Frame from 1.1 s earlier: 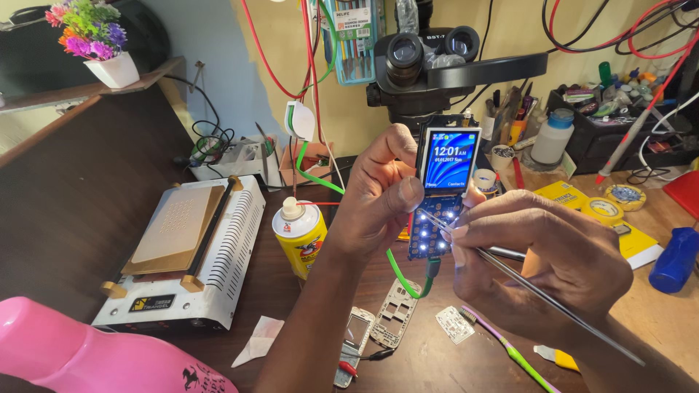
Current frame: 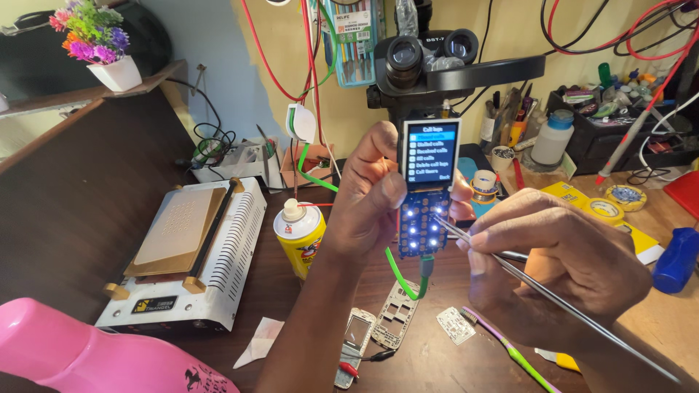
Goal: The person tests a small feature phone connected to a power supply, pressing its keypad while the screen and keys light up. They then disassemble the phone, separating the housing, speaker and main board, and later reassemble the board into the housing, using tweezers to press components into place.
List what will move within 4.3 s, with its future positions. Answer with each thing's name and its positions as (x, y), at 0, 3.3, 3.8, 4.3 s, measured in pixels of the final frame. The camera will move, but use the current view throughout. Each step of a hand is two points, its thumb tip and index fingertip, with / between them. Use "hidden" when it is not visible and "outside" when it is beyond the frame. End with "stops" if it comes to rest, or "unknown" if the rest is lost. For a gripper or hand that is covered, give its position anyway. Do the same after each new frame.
blue phone circuit board with screen: (427, 190) hidden hidden (465, 165)

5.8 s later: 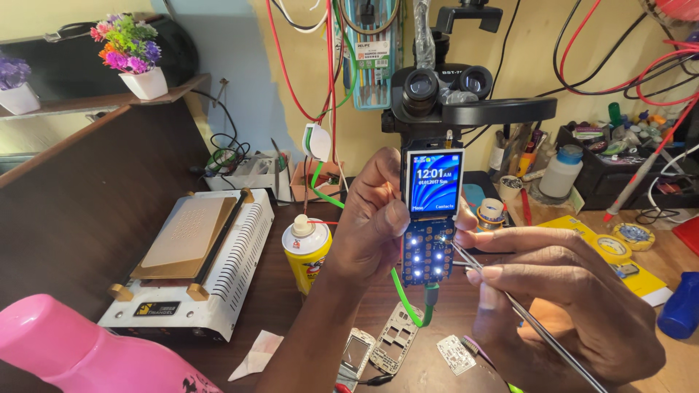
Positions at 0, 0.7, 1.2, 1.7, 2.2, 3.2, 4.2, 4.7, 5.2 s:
blue phone circuit board with screen: (431, 214) (454, 224) (455, 225) (457, 227) (443, 220) stops
left hand: (396, 210)/(399, 201) (421, 220)/(418, 207) (425, 221)/(418, 211) (425, 222)/(424, 207) (410, 212)/(410, 197) (406, 208)/(406, 193) (406, 207)/(406, 192) (407, 207)/(405, 195) (406, 207)/(404, 198)
right hand: (480, 276)/(493, 264) (463, 279)/(478, 270) (465, 281)/(477, 264) (467, 285)/(480, 267) (479, 283)/(493, 265) (469, 284)/(482, 266) stops

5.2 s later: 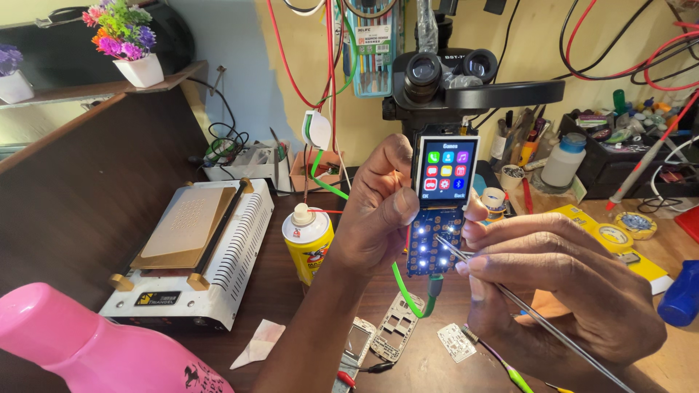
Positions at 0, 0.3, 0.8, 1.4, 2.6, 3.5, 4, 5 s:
left hand: (407, 194)/(405, 186) (409, 196)/(408, 182) (409, 197)/(409, 180) (412, 199)/(408, 185) (419, 204)/(412, 190) stops

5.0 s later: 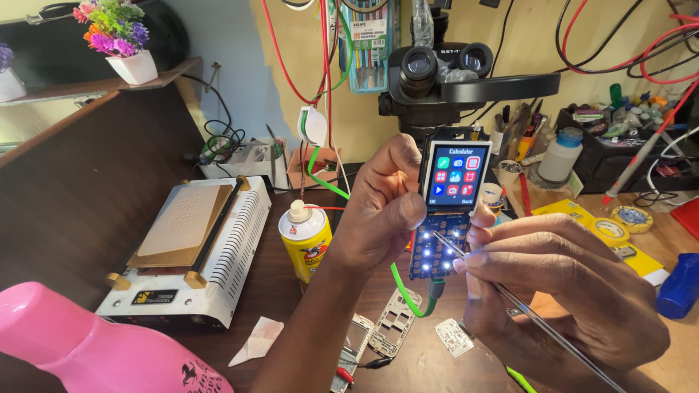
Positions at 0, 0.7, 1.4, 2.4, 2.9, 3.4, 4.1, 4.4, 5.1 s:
long metal tweezers: (522, 308) (521, 309) (528, 310) (525, 311) (527, 312) (526, 311) (536, 313) stops
right hand: (467, 274)/(484, 255) (472, 269)/(487, 254) (479, 266)/(495, 257) (479, 264)/(492, 255) (479, 264)/(493, 255) (478, 264)/(493, 256) (487, 261)/(503, 258) stops

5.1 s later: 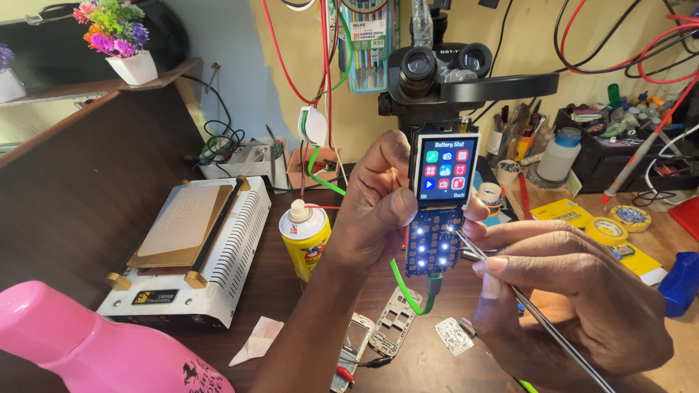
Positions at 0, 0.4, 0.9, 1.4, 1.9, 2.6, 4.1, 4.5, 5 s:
blue phone circuit board with screen: (440, 203) (440, 203) (440, 203) (437, 201) (431, 214) (398, 257) (327, 234) (319, 235) (414, 351)
long metal tweezers: (533, 310) (533, 311) (531, 311) (551, 317) (678, 285) (593, 334) (581, 322) stops
green retractable charging cable: (395, 271) (395, 271) (395, 271) (395, 271) (391, 284) (331, 214) (337, 310) (328, 221) (328, 221)
left hand: (407, 196)/(403, 182) (407, 196)/(404, 180) (406, 196)/(403, 182) (401, 193)/(401, 179) (406, 204)/(402, 198) (378, 244)/(377, 236) (302, 247)/(300, 216) (295, 248)/(296, 219) (393, 340)/(397, 326)
right hand: (488, 261)/(504, 258) (488, 263)/(505, 259) (493, 266)/(509, 265) (515, 278)/(534, 272) (627, 283)/(631, 252) (609, 321)/(585, 299) (362, 294)/(373, 288) (372, 313)/(381, 276) (459, 374)/(460, 328)

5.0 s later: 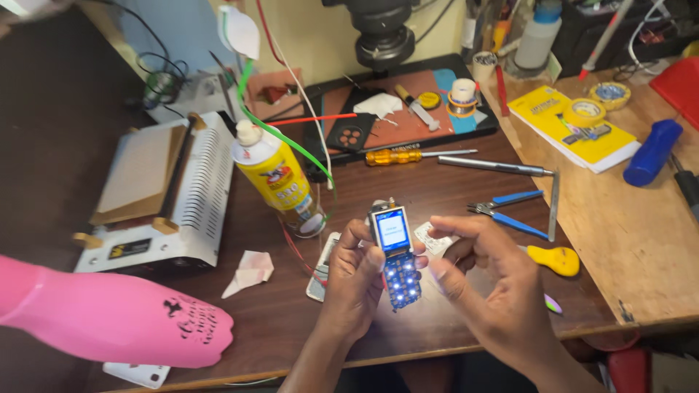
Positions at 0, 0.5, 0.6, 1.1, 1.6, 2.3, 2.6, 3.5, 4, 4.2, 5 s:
blue phone circuit board with screen: (395, 257) (393, 285) (391, 287) (392, 290) (393, 288) (422, 265) (431, 268) (460, 267) (471, 277) (464, 281) (438, 281)
red phone battery: hidden hidden hidden hidden hidden (411, 268) (424, 266) (394, 288) (396, 305) hidden hidden
left hand: (374, 250)/(378, 237) (365, 284)/(377, 271) (364, 285)/(376, 274) (364, 288)/(375, 276) (367, 286)/(376, 275) (416, 277)/(406, 257) (430, 276)/(418, 257) (409, 293)/(396, 260) (422, 301)/(416, 272) (442, 318)/(432, 266) (437, 305)/(424, 270)
right hand: (438, 269)/(437, 229) (446, 270)/(441, 259) (448, 274)/(443, 263) (451, 275)/(446, 265) (450, 268)/(445, 256) (424, 305)/(431, 239) (437, 298)/(436, 244) (475, 287)/(473, 243) (494, 306)/(489, 246) (487, 308)/(480, 250) (471, 291)/(468, 264)

